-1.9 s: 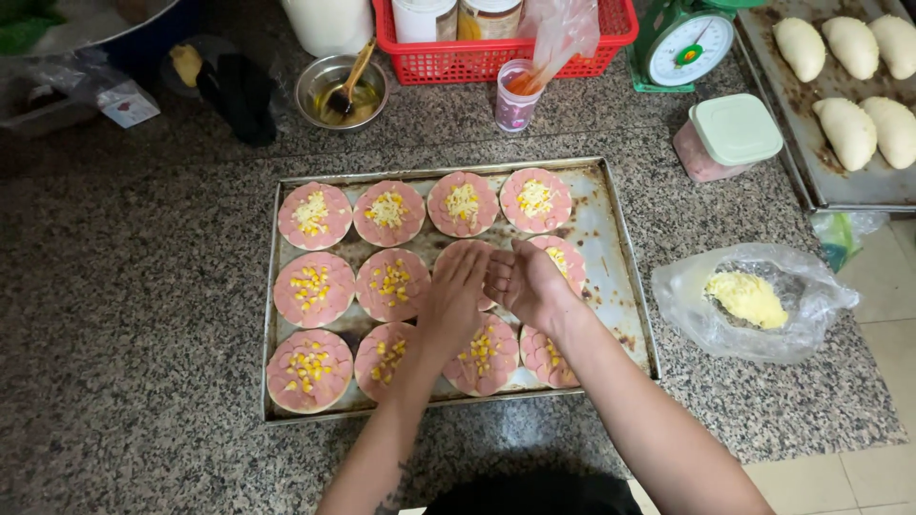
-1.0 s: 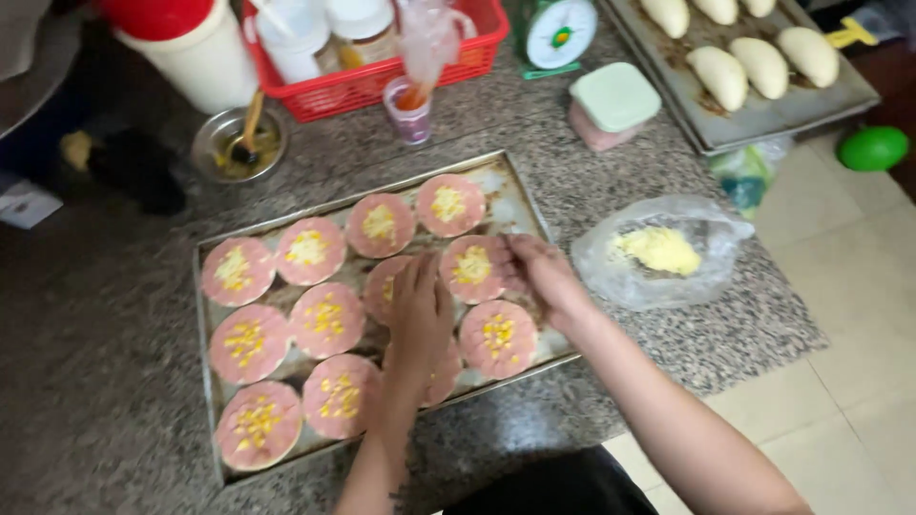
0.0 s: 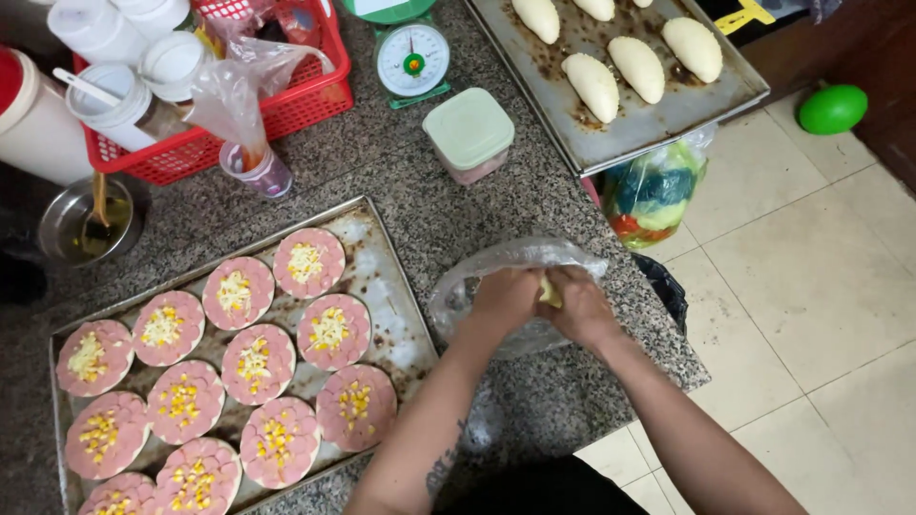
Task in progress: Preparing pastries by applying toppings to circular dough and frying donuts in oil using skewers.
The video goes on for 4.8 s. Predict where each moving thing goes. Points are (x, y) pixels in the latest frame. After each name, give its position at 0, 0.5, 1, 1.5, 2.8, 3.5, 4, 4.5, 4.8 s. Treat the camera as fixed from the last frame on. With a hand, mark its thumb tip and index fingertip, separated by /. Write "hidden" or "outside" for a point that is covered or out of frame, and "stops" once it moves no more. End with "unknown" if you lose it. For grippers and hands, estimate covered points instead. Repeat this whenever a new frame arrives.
clump of shredded cheese: (548, 290) (539, 283) (536, 286) (416, 325) (262, 366) (256, 366) (263, 362) stops
left hand: (536, 291)/(533, 284) (536, 298)/(525, 288) (529, 299)/(534, 281) (414, 335)/(414, 320) (233, 364)/(245, 359) (220, 371)/(237, 356) (238, 369)/(242, 364) (229, 374)/(241, 372) (251, 368)/(256, 369)
right hand: (536, 311)/(542, 276) (542, 305)/(545, 279) (555, 264)/(547, 268) (408, 306)/(408, 312) (258, 360)/(267, 356) (252, 360)/(262, 351) (260, 358)/(266, 350) (264, 349)/(273, 343) (259, 349)/(270, 344)

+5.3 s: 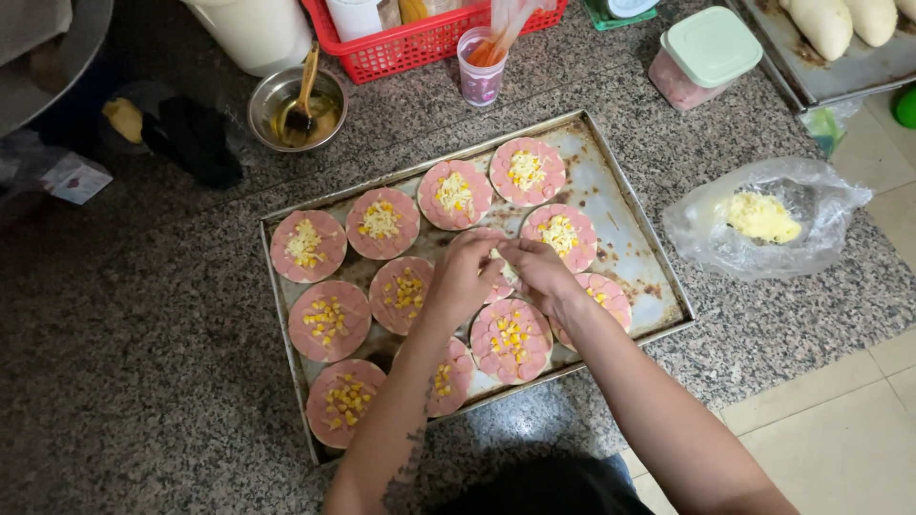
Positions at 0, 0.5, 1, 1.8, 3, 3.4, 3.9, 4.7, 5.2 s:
clump of shredded cheese: (504, 265) (513, 263) (542, 259) (521, 262) (411, 291) stops
left hand: (502, 264)/(501, 247) (470, 248)/(477, 247) (460, 251)/(468, 242) (462, 265)/(475, 260) (407, 297)/(407, 285) (385, 297)/(393, 290) (391, 301)/(401, 292) (404, 291)/(408, 284) (388, 290)/(400, 286)
right hand: (501, 248)/(499, 250) (500, 244)/(498, 248) (536, 235)/(529, 240) (518, 232)/(513, 245) (413, 293)/(419, 282) (427, 294)/(424, 292) (428, 286)/(426, 284) (417, 291)/(414, 283) (429, 294)/(424, 285)

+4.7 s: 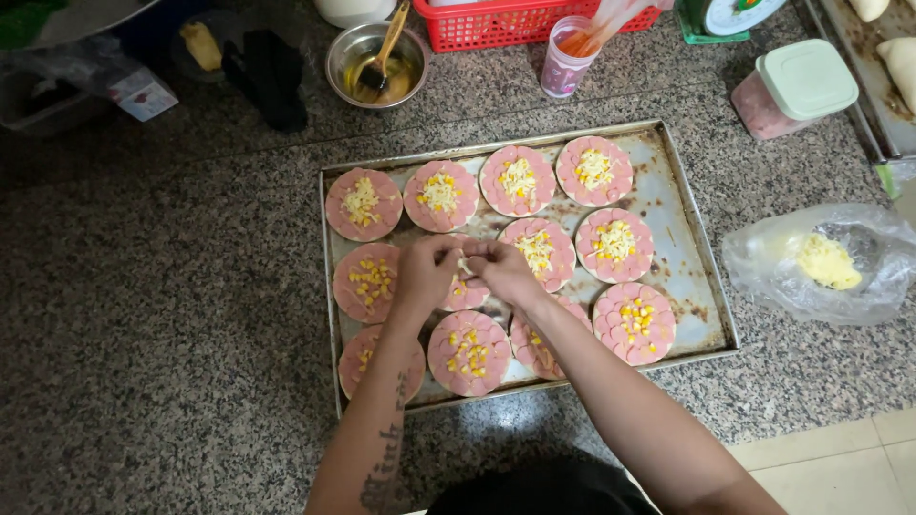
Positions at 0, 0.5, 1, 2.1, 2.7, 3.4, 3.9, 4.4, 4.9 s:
left hand: (460, 256)/(464, 251) (445, 252)/(456, 251) (457, 253)/(460, 253) (441, 262)/(448, 260) (457, 268)/(462, 256) (449, 277)/(457, 275) (450, 281)/(455, 280) (470, 272)/(471, 257) (444, 256)/(445, 257)
right hand: (468, 260)/(464, 252) (478, 265)/(472, 255) (479, 264)/(476, 255) (477, 265)/(473, 259) (465, 261)/(466, 259) (471, 268)/(466, 261) (484, 248)/(472, 245) (468, 249)/(461, 239) (471, 250)/(469, 257)

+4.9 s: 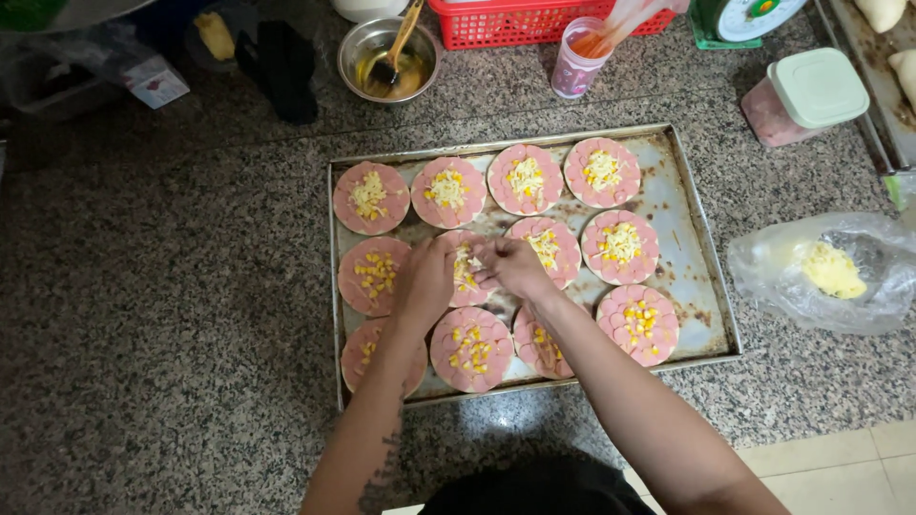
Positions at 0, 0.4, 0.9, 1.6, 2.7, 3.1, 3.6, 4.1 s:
left hand: (450, 256)/(451, 257) (459, 267)/(464, 259) (458, 252)/(460, 249) (457, 265)/(459, 258) (447, 286)/(460, 262) (459, 284)/(470, 274) (478, 267)/(477, 262) (468, 251)/(473, 244)
right hand: (477, 250)/(475, 257) (482, 249)/(481, 252) (475, 250)/(474, 252) (478, 257)/(477, 254) (490, 243)/(487, 237) (490, 241)/(483, 230) (477, 256)/(472, 236) (475, 257)/(472, 244)

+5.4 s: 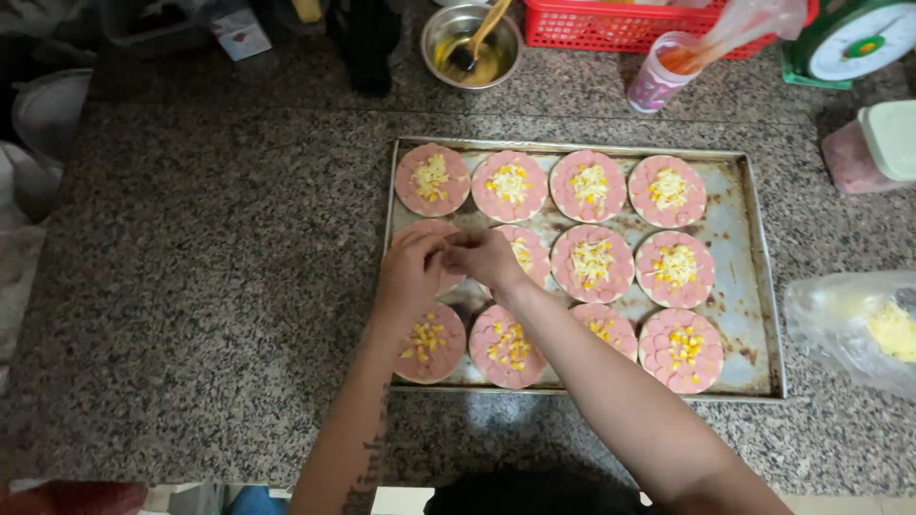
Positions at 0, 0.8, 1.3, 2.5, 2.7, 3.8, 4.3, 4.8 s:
left hand: (441, 252)/(447, 247) (411, 251)/(422, 239) (420, 247)/(430, 232) (450, 271)/(457, 244) (628, 279)/(615, 217) outside outside outside
right hand: (443, 250)/(449, 241) (446, 209)/(432, 214) (462, 207)/(443, 214) (516, 198)/(495, 217) (615, 205)/(575, 205) outside outside outside

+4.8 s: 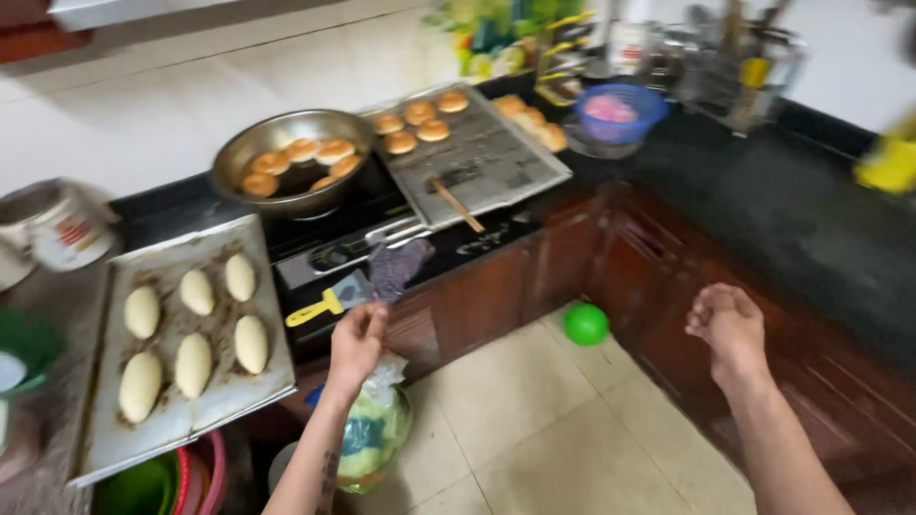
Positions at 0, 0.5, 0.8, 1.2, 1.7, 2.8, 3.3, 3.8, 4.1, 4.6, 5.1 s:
wooden chopstick: (455, 207) (455, 207) (433, 185) (413, 103) (275, 110) (207, 162) (213, 153) (229, 140) (224, 149) stops
wooden chopstick: (459, 205) (459, 205) (437, 182) (416, 99) (344, 75) (288, 106) (303, 118) (308, 125) (300, 123) (292, 128) (288, 134)
golden fried donut: (259, 185) (259, 185) (259, 185) (259, 185) (259, 185) (238, 180) (239, 173) (250, 172) (260, 179) (256, 185) (256, 187)
golden fried donut: (325, 185) (325, 185) (325, 185) (325, 185) (325, 185) (325, 185) (325, 185) (315, 185) (313, 183) (302, 185) (310, 190)
left hand: (383, 313)/(385, 311) (445, 243)/(443, 258) (454, 214)/(460, 226) (435, 152)/(443, 157) (279, 142)/(274, 145) (190, 190)/(192, 189) (192, 175)/(185, 188) (210, 164)/(205, 175) (196, 172)/(203, 184) (201, 176)/(204, 185) (208, 174)/(209, 184)
right hand: (717, 298)/(706, 293) (583, 147)/(577, 162) (540, 133)/(538, 128) (419, 133)/(410, 143) (350, 88)/(343, 98) (310, 104)/(314, 115) (330, 110)/(333, 121) (327, 112)/(338, 122) (317, 116)/(331, 125) (312, 116)/(321, 128) (299, 123)/(308, 129)

